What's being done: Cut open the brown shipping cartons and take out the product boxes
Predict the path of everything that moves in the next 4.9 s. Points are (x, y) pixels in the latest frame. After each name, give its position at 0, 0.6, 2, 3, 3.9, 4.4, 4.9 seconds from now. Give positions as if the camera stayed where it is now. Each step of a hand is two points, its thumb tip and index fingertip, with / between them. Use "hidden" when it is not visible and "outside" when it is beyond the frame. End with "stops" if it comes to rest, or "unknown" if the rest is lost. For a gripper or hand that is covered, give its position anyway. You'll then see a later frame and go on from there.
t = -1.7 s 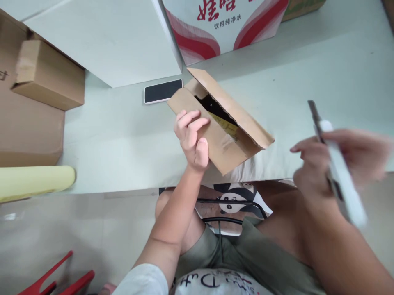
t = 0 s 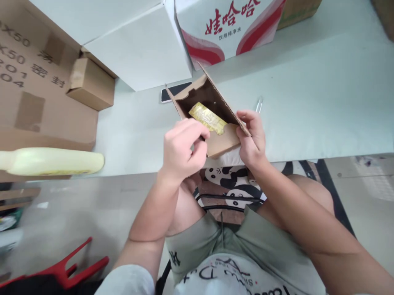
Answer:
small plain brown carton: (208, 113) (214, 114) (219, 123) (204, 93) stops
yellow snack box: (207, 118) (223, 126) (236, 14) (266, 148) (303, 68) (278, 23) (211, 25)
left hand: (203, 139)/(210, 145) (229, 154)/(226, 152) (208, 8)/outside (202, 145)/(194, 115) (172, 123)/(176, 131) (176, 109)/(182, 117) (172, 111)/(179, 118)
right hand: (238, 129)/(233, 116) (247, 142)/(249, 119) (252, 134)/(253, 118) (281, 158)/(273, 121) (345, 45)/(335, 63) (312, 29)/(314, 22) (252, 38)/(253, 44)

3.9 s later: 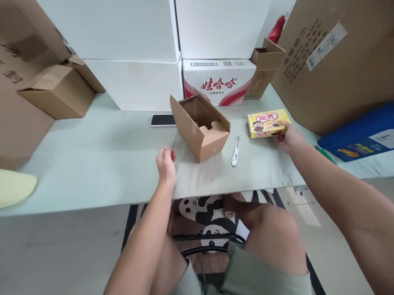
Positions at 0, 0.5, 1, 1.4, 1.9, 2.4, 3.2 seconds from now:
small plain brown carton: (201, 128) (201, 128) (201, 128) (199, 123) (278, 105) (272, 97) (237, 83)
yellow snack box: (268, 124) (248, 97) (223, 88) (223, 88) (223, 88) (223, 88) hidden
left hand: (168, 146)/(171, 153) (172, 134)/(176, 142) (169, 135)/(174, 142) (165, 137)/(169, 144) (166, 138)/(170, 145) (170, 137)/(173, 144) (149, 140)/(152, 151)
right hand: (283, 117)/(280, 125) (263, 105)/(265, 102) (237, 101)/(236, 103) (219, 123)/(221, 127) (308, 116)/(305, 119) (293, 97)/(293, 100) (229, 104)/(227, 98)

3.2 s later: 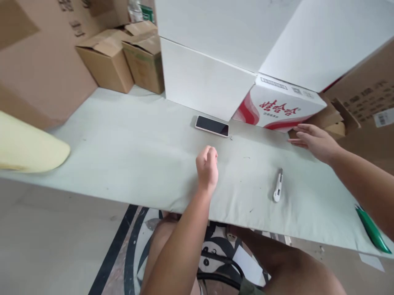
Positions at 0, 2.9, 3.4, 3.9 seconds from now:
brown carton with coconut print: (147, 59) hidden (142, 101) (217, 157)

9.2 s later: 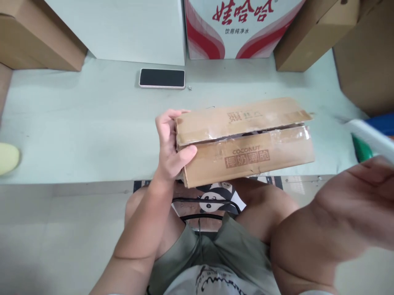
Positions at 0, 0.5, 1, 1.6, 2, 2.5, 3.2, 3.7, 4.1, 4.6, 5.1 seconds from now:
brown carton with coconut print: (245, 143) (246, 144) (227, 142) (236, 122) (248, 122) (234, 138) (237, 133) (236, 143) (220, 138) (232, 128) (217, 125)
white Super Meal box: hidden (229, 120) (229, 120) (229, 120) (229, 120) (229, 120) (229, 120) (243, 154) (252, 157) stops
left hand: (197, 155)/(178, 116) (181, 149)/(181, 117) (169, 130)/(162, 150) (202, 159)/(191, 125) (218, 168)/(219, 148) (263, 199)/(253, 196) (266, 168)/(259, 172) (267, 147)/(254, 154) (197, 112)/(188, 93) (221, 100)/(223, 78) (182, 129)/(205, 81)

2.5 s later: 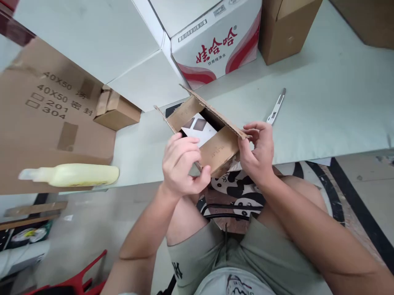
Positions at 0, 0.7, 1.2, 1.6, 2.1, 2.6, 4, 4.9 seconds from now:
brown carton with coconut print: (206, 135) (210, 131) (212, 138) (209, 138) (214, 129) (208, 129) (210, 124) (191, 113)
white Super Meal box: (199, 129) (199, 129) (211, 144) (210, 144) (210, 144) (210, 144) (185, 114) (119, 80)
left hand: (205, 166)/(200, 165) (221, 150)/(207, 152) (201, 135)/(206, 142) (184, 125)/(175, 117) (194, 114)/(199, 98) (181, 138)/(192, 104) (161, 117)/(179, 90) (103, 121)/(147, 106)
right hand: (239, 137)/(243, 129) (244, 136)/(246, 128) (228, 150)/(225, 141) (233, 155)/(230, 148) (239, 158)/(245, 132) (233, 155)/(227, 133) (235, 149)/(231, 126) (222, 128)/(222, 100)

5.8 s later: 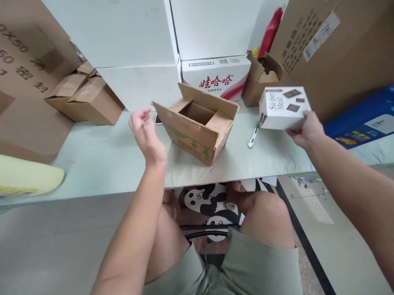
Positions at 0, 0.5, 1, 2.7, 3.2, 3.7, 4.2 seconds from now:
brown carton with coconut print: (198, 125) (198, 125) (198, 125) (263, 77) (240, 67) hidden hidden
white Super Meal box: (284, 108) (262, 95) (248, 81) hidden hidden hidden hidden
taped plain brown carton: (95, 100) (95, 100) (95, 100) (95, 100) (95, 100) (95, 100) (102, 105)
right hand: (302, 111)/(300, 110) (271, 93)/(271, 96) (250, 94)/(249, 97) (283, 70)/(276, 75) (229, 92)/(226, 91) (98, 122)/(89, 115) (91, 116)/(93, 110)

